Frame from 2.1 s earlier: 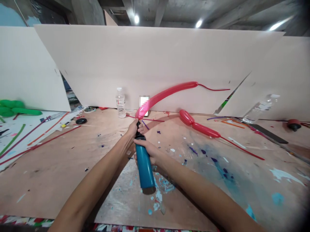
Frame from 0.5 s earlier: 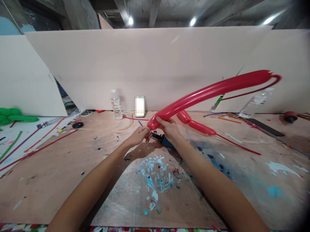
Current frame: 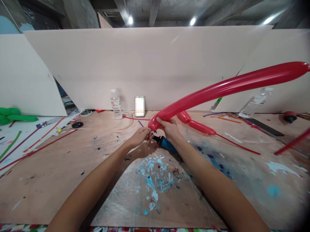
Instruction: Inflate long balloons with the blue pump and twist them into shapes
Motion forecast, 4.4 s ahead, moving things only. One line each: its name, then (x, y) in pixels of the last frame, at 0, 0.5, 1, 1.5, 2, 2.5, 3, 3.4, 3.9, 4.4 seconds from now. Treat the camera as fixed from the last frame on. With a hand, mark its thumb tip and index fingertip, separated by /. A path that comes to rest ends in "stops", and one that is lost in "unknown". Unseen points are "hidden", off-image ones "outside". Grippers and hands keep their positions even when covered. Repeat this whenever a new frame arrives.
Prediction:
long red balloon with thin tail: (213, 92) (215, 91) (215, 90) (215, 90) (214, 90) (209, 91) (198, 95) (188, 100) (181, 103) (177, 106)

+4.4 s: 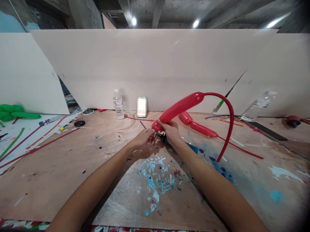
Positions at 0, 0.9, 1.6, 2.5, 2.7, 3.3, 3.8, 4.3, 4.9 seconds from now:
long red balloon with thin tail: (180, 107) (174, 110) (172, 111) (170, 114) (171, 113) (137, 119) (137, 118) (134, 118) (157, 117)
left hand: (156, 129)/(155, 139) (157, 129)/(155, 138) (157, 130)/(155, 138) (156, 129)/(154, 138) (154, 127)/(153, 134) (146, 119)/(144, 119) (145, 117)/(142, 116) (140, 115)/(138, 114) (115, 105)/(122, 109)
right hand: (158, 120)/(159, 123) (157, 120)/(159, 123) (156, 121)/(158, 124) (154, 124)/(156, 128) (154, 123)/(156, 126) (140, 138)/(143, 140) (145, 137)/(148, 141) (146, 129)/(153, 134) (169, 117)/(173, 123)

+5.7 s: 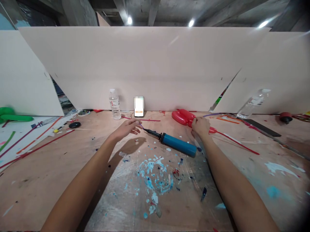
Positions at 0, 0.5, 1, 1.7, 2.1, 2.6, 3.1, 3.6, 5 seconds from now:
long red balloon with thin tail: (181, 118) (180, 119) (152, 116) (144, 129) (145, 128) (139, 133) (145, 137) (118, 164) (144, 164)
left hand: (141, 121)/(142, 124) (142, 123)/(143, 126) (146, 124)/(145, 113) (151, 131)/(147, 136) (147, 132)/(144, 136) (146, 127)/(142, 136) (153, 144)/(149, 136) (153, 164)/(149, 160) (149, 170)/(148, 161)
right hand: (195, 119)/(195, 121) (189, 121)/(189, 122) (166, 117)/(167, 123) (153, 124)/(157, 131) (156, 123)/(158, 129) (153, 123)/(156, 130) (152, 134)/(155, 141) (155, 161)/(154, 166) (154, 166)/(153, 171)

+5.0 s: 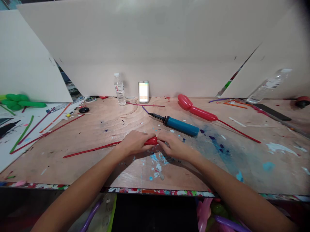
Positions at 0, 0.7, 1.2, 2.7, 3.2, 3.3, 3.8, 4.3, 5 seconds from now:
long red balloon with thin tail: (150, 141) (147, 134) (151, 133) (156, 132) (151, 138) (151, 139) (125, 140) (150, 136) (161, 134)
left hand: (154, 146)/(153, 139) (150, 139)/(150, 131) (148, 137)/(147, 134) (146, 140)/(144, 140) (154, 143)/(154, 132) (153, 142)/(154, 135) (154, 144)/(152, 141) (154, 141)/(151, 135) (156, 142)/(154, 139)
right hand: (159, 142)/(158, 146) (164, 132)/(165, 137) (165, 132)/(163, 136) (168, 129)/(171, 135) (160, 139)/(159, 143) (160, 139)/(159, 144) (159, 141)/(160, 146) (160, 135)/(159, 140) (172, 123)/(175, 127)

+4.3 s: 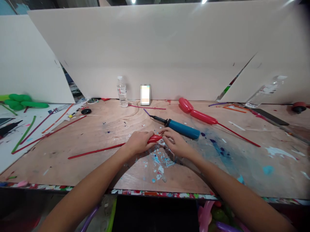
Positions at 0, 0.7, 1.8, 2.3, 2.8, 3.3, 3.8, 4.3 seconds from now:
long red balloon with thin tail: (152, 139) (163, 136) (165, 148) (163, 145) (164, 135) (153, 130) (158, 122) (155, 122)
left hand: (156, 143)/(153, 137) (158, 144)/(156, 141) (161, 155)/(158, 153) (161, 148)/(160, 142) (158, 145)/(155, 137) (146, 133)/(145, 122) (142, 124)/(142, 122) (137, 121)/(138, 122)
right hand: (163, 137)/(162, 142) (174, 125)/(177, 130) (166, 131)/(170, 137) (171, 127)/(178, 133) unknown

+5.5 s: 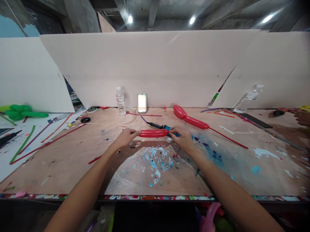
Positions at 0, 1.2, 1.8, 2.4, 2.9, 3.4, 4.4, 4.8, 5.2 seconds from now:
left hand: (142, 131)/(137, 139) (142, 134)/(141, 131) (143, 136)/(142, 137) (142, 132)/(142, 129) (142, 134)/(142, 128) (143, 134)/(144, 132) (143, 137)/(142, 128) (144, 137)/(144, 132) (144, 136)/(144, 134)

